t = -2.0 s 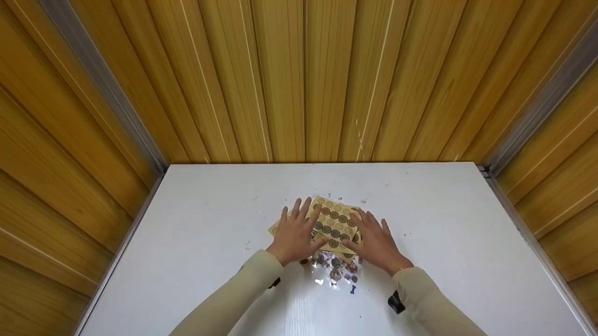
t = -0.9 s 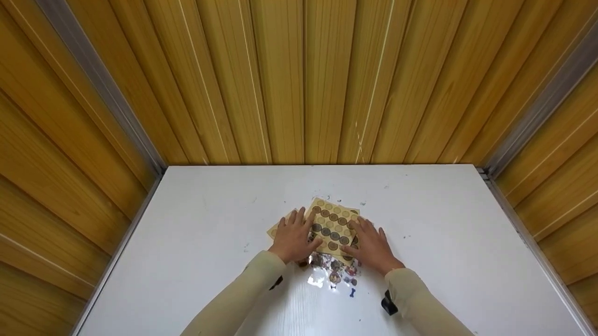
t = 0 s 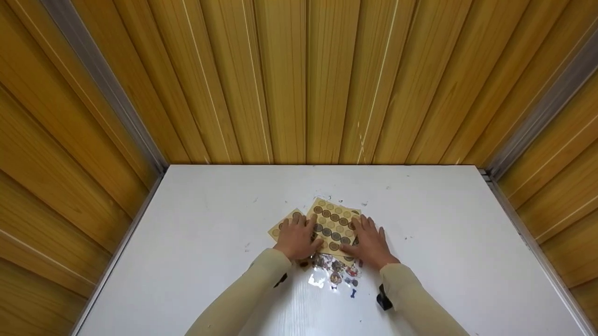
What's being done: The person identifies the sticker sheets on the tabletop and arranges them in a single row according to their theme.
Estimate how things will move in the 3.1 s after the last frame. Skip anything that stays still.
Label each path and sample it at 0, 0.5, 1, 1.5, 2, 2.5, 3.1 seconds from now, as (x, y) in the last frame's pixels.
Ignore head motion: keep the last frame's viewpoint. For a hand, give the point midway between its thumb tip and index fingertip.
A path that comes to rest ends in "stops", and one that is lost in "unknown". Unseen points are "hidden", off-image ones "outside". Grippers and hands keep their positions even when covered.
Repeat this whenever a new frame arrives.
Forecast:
left hand: (324, 230) (322, 226) (317, 217) stops

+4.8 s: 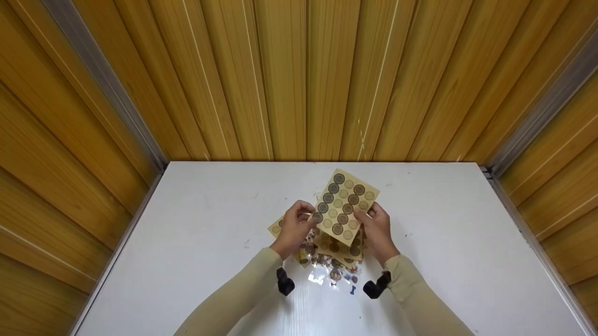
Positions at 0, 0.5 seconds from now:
kraft sheet of round stickers: (345, 206) (330, 200)
left hand: (322, 218) (311, 213)

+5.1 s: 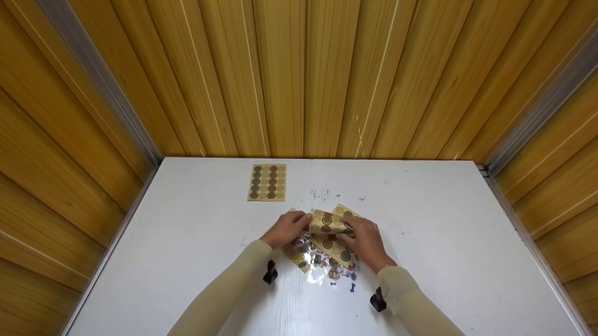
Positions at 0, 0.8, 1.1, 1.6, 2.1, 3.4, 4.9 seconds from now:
kraft sheet of round stickers: (330, 223) (326, 234) (327, 234) (324, 237) (327, 247) (336, 213) (308, 202)
left hand: (317, 221) (319, 222) (318, 225) (315, 226) (312, 216) (319, 222) (303, 218)
right hand: (344, 230) (348, 221) (353, 222) (349, 223) (350, 238) (354, 221) (348, 244)

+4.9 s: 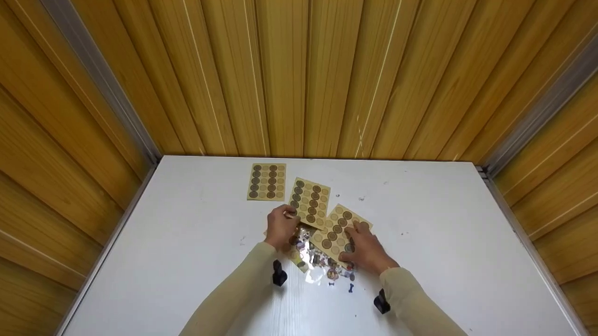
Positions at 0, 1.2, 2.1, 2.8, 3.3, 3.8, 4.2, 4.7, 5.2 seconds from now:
kraft sheet of round stickers: (308, 203) (306, 193) (305, 183) stops
kraft sheet of round stickers: (340, 235) (340, 235) (340, 235) (340, 235) (340, 235) (340, 235) (347, 230) (342, 222) (339, 222)
left hand: (303, 218) (319, 218) (319, 212) (319, 228) (318, 219) (320, 225) (317, 243) (321, 231) (328, 220)
right hand: (348, 245) (348, 245) (348, 246) (348, 245) (348, 245) (348, 245) (351, 242) (353, 233) (345, 232)

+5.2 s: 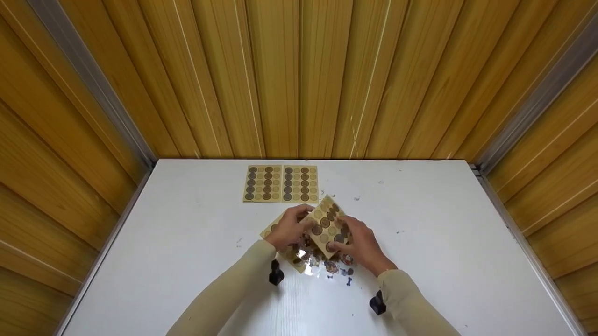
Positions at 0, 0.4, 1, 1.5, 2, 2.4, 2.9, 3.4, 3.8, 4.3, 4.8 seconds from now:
kraft sheet of round stickers: (328, 226) (330, 243) (330, 223) (325, 216) (329, 211) (335, 213) (347, 199) (349, 197) (347, 200) (345, 194) (339, 185)
left hand: (323, 221) (328, 231) (319, 222) (312, 207) (319, 223) (322, 221) (312, 230) (313, 243) stops
right hand: (340, 233) (339, 226) (353, 217) (349, 227) (353, 227) (356, 236) (369, 224) (371, 218) (372, 208) (350, 221) (344, 213)

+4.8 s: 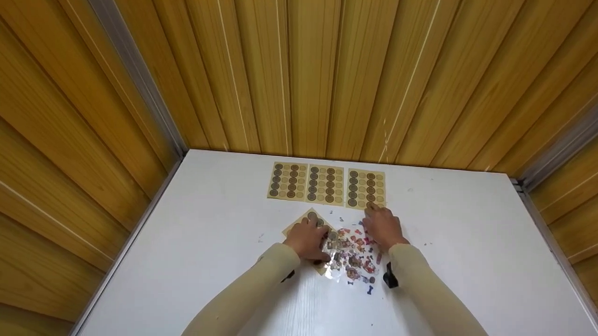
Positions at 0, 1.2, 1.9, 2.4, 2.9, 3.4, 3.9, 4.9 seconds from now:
kraft sheet of round stickers: (313, 235) (319, 240) (322, 238) (320, 206) (342, 206) (352, 232) (355, 233) (370, 206)
left hand: (333, 249) (321, 235) (310, 234) (308, 206) (328, 206) (331, 205) (338, 222) (356, 224)
right hand: (369, 218) (351, 245) (362, 246) (354, 244) (353, 217) (368, 220) (376, 211) (385, 222)

